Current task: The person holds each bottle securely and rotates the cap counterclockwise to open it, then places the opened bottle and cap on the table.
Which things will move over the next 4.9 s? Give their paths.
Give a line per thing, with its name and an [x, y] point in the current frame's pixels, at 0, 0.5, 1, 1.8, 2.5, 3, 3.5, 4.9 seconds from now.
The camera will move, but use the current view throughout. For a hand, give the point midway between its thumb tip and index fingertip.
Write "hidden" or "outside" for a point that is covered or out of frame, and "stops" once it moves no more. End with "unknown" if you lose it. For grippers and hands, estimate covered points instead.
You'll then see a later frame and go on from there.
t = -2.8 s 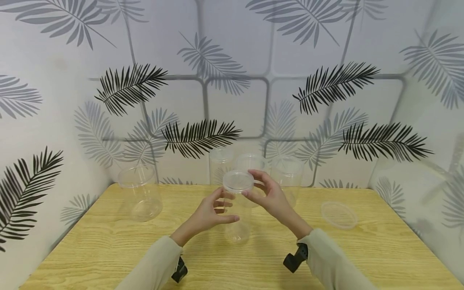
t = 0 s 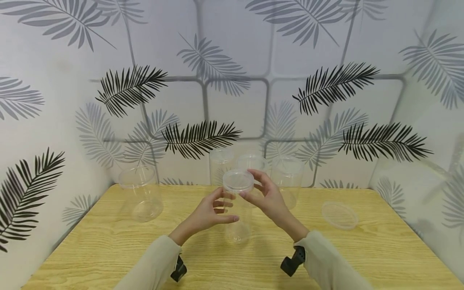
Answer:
tall clear plastic jar: [237, 213] [238, 215] [236, 214] [238, 218] [229, 214] [203, 198] [186, 184] [182, 183]
small translucent screw lid: [238, 180] [239, 182] [236, 181] [239, 183] [253, 171] [282, 179] [305, 191] [315, 223]
left hand: [237, 198] [237, 200] [235, 199] [237, 202] [229, 204] [205, 190] [190, 177] [185, 176]
right hand: [244, 179] [245, 177] [245, 179] [244, 178] [257, 170] [281, 176] [299, 186] [305, 216]

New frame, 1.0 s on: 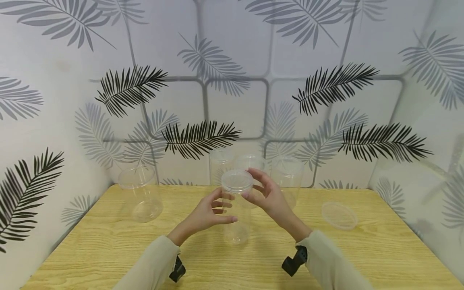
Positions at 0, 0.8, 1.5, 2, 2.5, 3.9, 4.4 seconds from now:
tall clear plastic jar: [236, 214] [238, 218] [229, 214] [203, 198] [186, 185] [181, 183] [181, 182]
small translucent screw lid: [236, 181] [239, 183] [253, 171] [282, 179] [305, 191] [315, 223] [316, 223]
left hand: [236, 199] [237, 202] [229, 204] [205, 190] [190, 177] [184, 176] [182, 171]
right hand: [245, 179] [244, 178] [257, 170] [281, 176] [299, 186] [305, 216] [305, 206]

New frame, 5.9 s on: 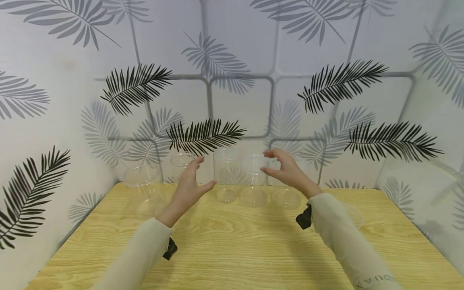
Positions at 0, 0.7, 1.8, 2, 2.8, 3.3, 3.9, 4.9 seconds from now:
tall clear plastic jar: [226, 176] [226, 176] [226, 177] [226, 177] [226, 181] [230, 193] [240, 206] [244, 214]
small translucent screw lid: [225, 152] [225, 152] [226, 154] [225, 154] [225, 156] [231, 165] [241, 177] [246, 183]
left hand: [213, 167] [218, 172] [225, 169] [225, 169] [225, 172] [229, 181] [238, 191] [244, 194]
right hand: [261, 160] [241, 157] [234, 154] [234, 154] [234, 156] [240, 164] [246, 174] [251, 179]

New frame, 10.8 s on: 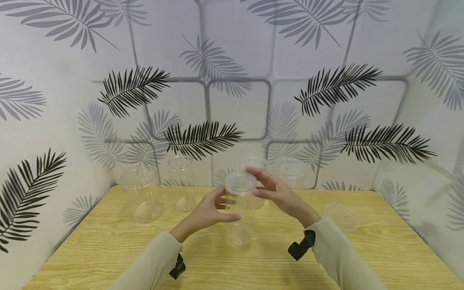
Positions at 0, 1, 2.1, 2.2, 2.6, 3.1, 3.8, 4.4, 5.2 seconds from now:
small translucent screw lid: [241, 183] [240, 182] [239, 182] [239, 181] [240, 184] [239, 183] [239, 182] [240, 183] [252, 170]
right hand: [248, 177] [247, 178] [247, 179] [246, 179] [246, 177] [247, 176] [246, 179] [246, 177] [256, 168]

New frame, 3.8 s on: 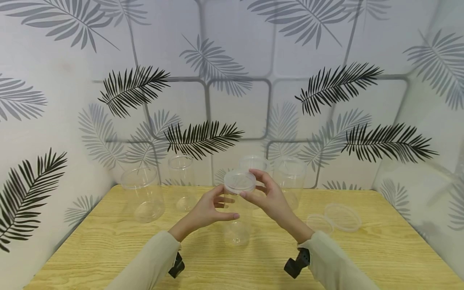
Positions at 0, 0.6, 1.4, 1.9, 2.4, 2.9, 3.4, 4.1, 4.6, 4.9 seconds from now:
tall clear plastic jar: [237, 215] [239, 220] [235, 217] [224, 200] [219, 186] [218, 182] stops
small translucent screw lid: [239, 181] [240, 183] [252, 170] [276, 175] [290, 191] [294, 211] [296, 229] [299, 233] stops
left hand: [238, 195] [238, 198] [234, 203] [225, 190] [221, 178] [219, 173] [219, 174] [218, 173] stops
right hand: [246, 179] [246, 177] [256, 168] [275, 172] [286, 185] [288, 204] [289, 220] [291, 227] [291, 227] [289, 218]

